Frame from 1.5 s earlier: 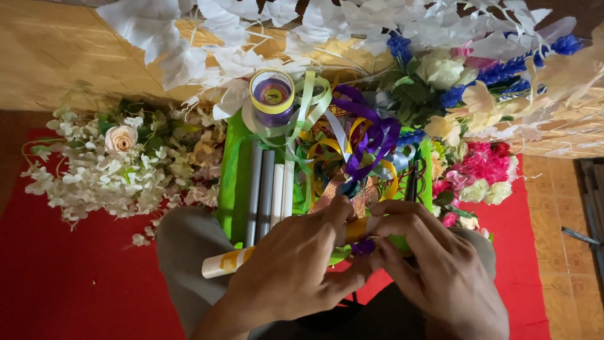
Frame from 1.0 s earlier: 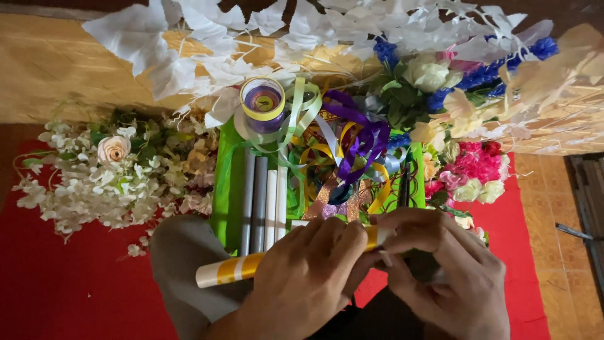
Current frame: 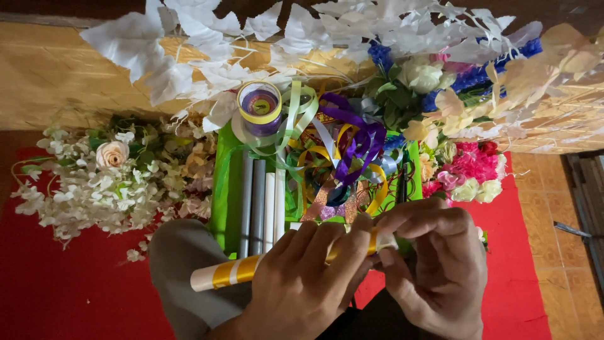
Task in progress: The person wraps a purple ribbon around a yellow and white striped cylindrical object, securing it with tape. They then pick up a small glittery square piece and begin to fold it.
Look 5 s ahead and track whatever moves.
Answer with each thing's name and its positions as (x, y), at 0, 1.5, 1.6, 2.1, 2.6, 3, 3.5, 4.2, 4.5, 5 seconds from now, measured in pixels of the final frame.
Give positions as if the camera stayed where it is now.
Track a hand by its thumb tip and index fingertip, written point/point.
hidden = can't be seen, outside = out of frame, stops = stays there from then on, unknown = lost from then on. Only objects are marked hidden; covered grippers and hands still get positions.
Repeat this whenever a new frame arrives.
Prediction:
white tube with yellow stripes: (294, 259) (293, 241) (294, 241) (298, 244) (297, 243) (299, 241) (299, 238) (302, 241) (299, 241) (318, 219)
purple satin ribbon: hidden hidden hidden (379, 229) hidden hidden hidden hidden hidden (355, 212)
left hand: (374, 243)/(365, 220) (359, 226)/(352, 207) (358, 223)/(353, 203) (370, 234)/(355, 216) (367, 228)/(357, 210) (355, 222)/(358, 209) (367, 223)/(355, 209) (372, 233)/(359, 214) (343, 226)/(358, 214) (356, 216)/(341, 203)
right hand: (390, 249)/(408, 237) (369, 218)/(362, 198) (372, 217)/(367, 198) (417, 205)/(366, 202) (374, 213)/(364, 203) (379, 197)/(366, 201) (374, 218)/(362, 201) (380, 226)/(369, 207) (380, 219)/(371, 207) (369, 223)/(358, 172)

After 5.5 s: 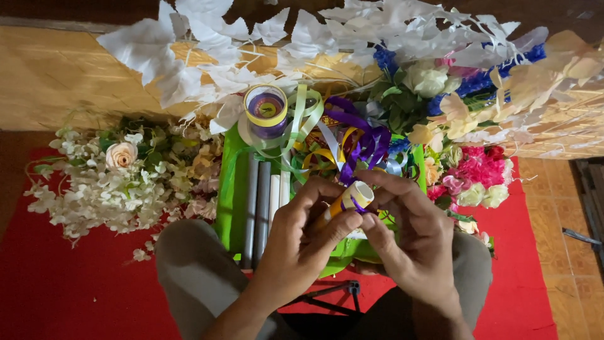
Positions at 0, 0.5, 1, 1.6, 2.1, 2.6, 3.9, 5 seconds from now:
white tube with yellow stripes: (326, 219) (328, 229) (322, 237) (331, 238) (348, 201) (335, 221) (340, 212) (339, 207)
purple satin ribbon: (361, 209) (349, 213) (343, 214) (353, 206) (371, 187) (361, 189) (356, 189) (355, 192)
left hand: (358, 218)/(352, 205) (332, 191)/(358, 198) (333, 187)/(354, 207) (336, 192)/(364, 190) (356, 211)/(351, 196) (344, 205)/(360, 206) (356, 216)/(348, 206) (348, 218)/(355, 189)
right hand: (363, 216)/(364, 175) (353, 214)/(350, 180) (353, 218)/(345, 189) (358, 209)/(348, 204) (378, 186)/(365, 171) (373, 207)/(369, 172) (365, 196)/(362, 197) (365, 207)/(364, 209)

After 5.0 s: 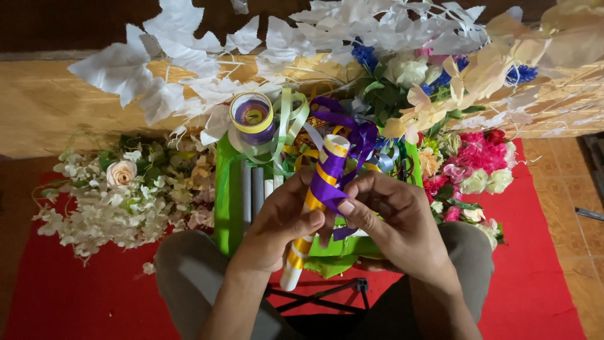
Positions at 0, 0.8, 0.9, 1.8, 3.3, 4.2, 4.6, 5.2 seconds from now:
white tube with yellow stripes: (315, 208) (312, 206) (313, 209) (330, 198) (328, 175) (332, 189) (337, 186) (331, 187)
purple satin ribbon: (329, 191) (322, 192) (322, 193) (338, 182) (334, 162) (340, 165) (344, 168) (339, 165)
left hand: (322, 218)/(330, 189) (302, 207)/(320, 182) (301, 204)/(322, 188) (321, 206)/(330, 195) (328, 202)/(314, 159) (319, 209)/(326, 170) (328, 206)/(330, 180) (326, 217)/(325, 195)
right hand: (340, 206)/(341, 207) (339, 213)/(343, 213) (337, 211)/(337, 213) (336, 204)/(331, 189) (342, 202)/(336, 168) (343, 197)/(344, 195) (343, 200)/(332, 187) (343, 205)/(327, 183)

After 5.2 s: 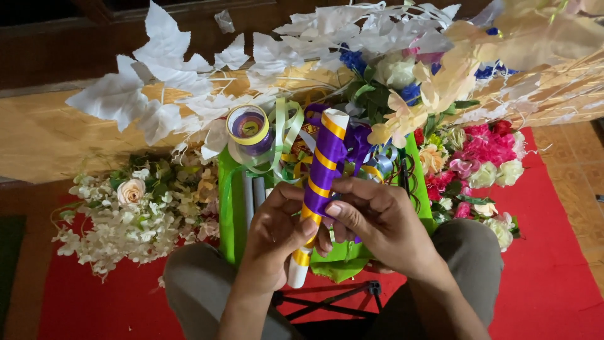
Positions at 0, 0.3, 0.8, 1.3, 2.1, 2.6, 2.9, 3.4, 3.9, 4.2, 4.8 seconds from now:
white tube with yellow stripes: (317, 195) (325, 189) (317, 195) (328, 186) (333, 179) (333, 185) (339, 175) (334, 177) (338, 167) (332, 170) (348, 162)
purple satin ribbon: (323, 174) (330, 173) (321, 171) (333, 172) (338, 165) (340, 165) (345, 161) (340, 158) (343, 153) (338, 152) (353, 151)
left hand: (313, 226)/(313, 203) (319, 223)/(327, 200) (311, 222)/(317, 206) (330, 227)/(334, 207) (326, 225)/(321, 200) (313, 224)/(328, 207) (333, 226)/(336, 209) (314, 226)/(321, 215) (329, 225)/(323, 206) (317, 227)/(327, 213) (320, 229)/(342, 231)
right hand: (328, 213)/(314, 191) (332, 207)/(324, 192) (334, 215)/(320, 188) (333, 208)/(325, 191) (333, 211)/(323, 196) (334, 220)/(324, 202) (334, 210)/(326, 199) (335, 219)/(324, 200) (333, 211)/(327, 194) (336, 220)/(324, 197) (343, 216)/(335, 196)

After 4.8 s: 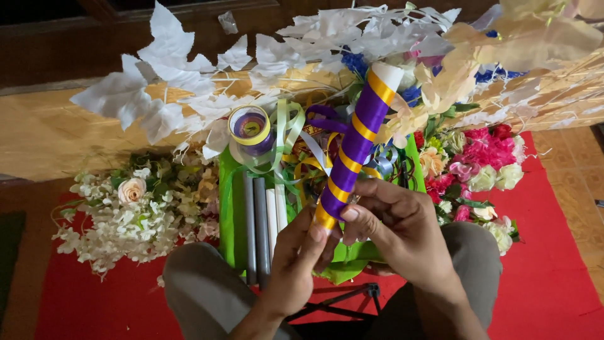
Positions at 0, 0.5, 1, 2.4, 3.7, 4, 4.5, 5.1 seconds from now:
white tube with yellow stripes: (349, 162) (366, 162) (365, 164) (370, 147) (298, 173) (287, 188) (288, 191) (284, 189)
purple satin ribbon: (354, 151) (371, 154) (367, 159) (375, 136) (294, 166) (283, 179) (286, 186) (279, 184)
left hand: (320, 228)/(342, 230) (340, 237)/(338, 238) (323, 240)/(357, 252) (321, 232)/(359, 245) (316, 215)/(305, 194) (296, 210)/(310, 201) (293, 215)/(313, 201) (310, 234)/(317, 194)
right hand: (344, 216)/(335, 196) (349, 217)/(340, 208) (351, 227)/(337, 216) (355, 218)/(340, 209) (320, 238)/(309, 223) (313, 248)/(310, 237) (315, 252)/(310, 231) (326, 241)/(323, 228)

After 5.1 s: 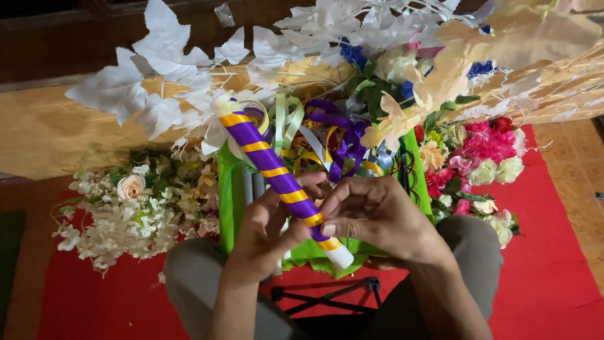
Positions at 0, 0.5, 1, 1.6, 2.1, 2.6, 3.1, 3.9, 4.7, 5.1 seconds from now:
white tube with yellow stripes: (282, 182) (274, 187) (255, 187) (190, 173) (196, 173) (217, 175) (254, 181) (261, 186) (261, 191) (262, 192)
purple satin ribbon: (277, 177) (265, 181) (245, 183) (183, 171) (188, 171) (207, 172) (249, 177) (257, 184) (259, 190) (260, 191)
small piece of pale tape: hidden hidden hidden hidden hidden (338, 206) (344, 236) (334, 238) (336, 229) hidden
left hand: (309, 227)/(316, 186) (328, 233)/(325, 208) (314, 224)/(312, 201) (266, 199)/(251, 173) (278, 203)/(267, 173) (281, 207)/(279, 191) (311, 222)/(307, 201) (318, 232)/(315, 206) (325, 234)/(322, 208) (328, 233)/(320, 212)
right hand: (325, 234)/(322, 221) (335, 229)/(332, 214) (349, 220)/(336, 208) (324, 235)/(324, 222) (324, 228)/(324, 225) (341, 214)/(337, 209) (368, 244)/(358, 240) (347, 235)/(337, 233) (339, 231)/(336, 218) (342, 227)/(338, 214)

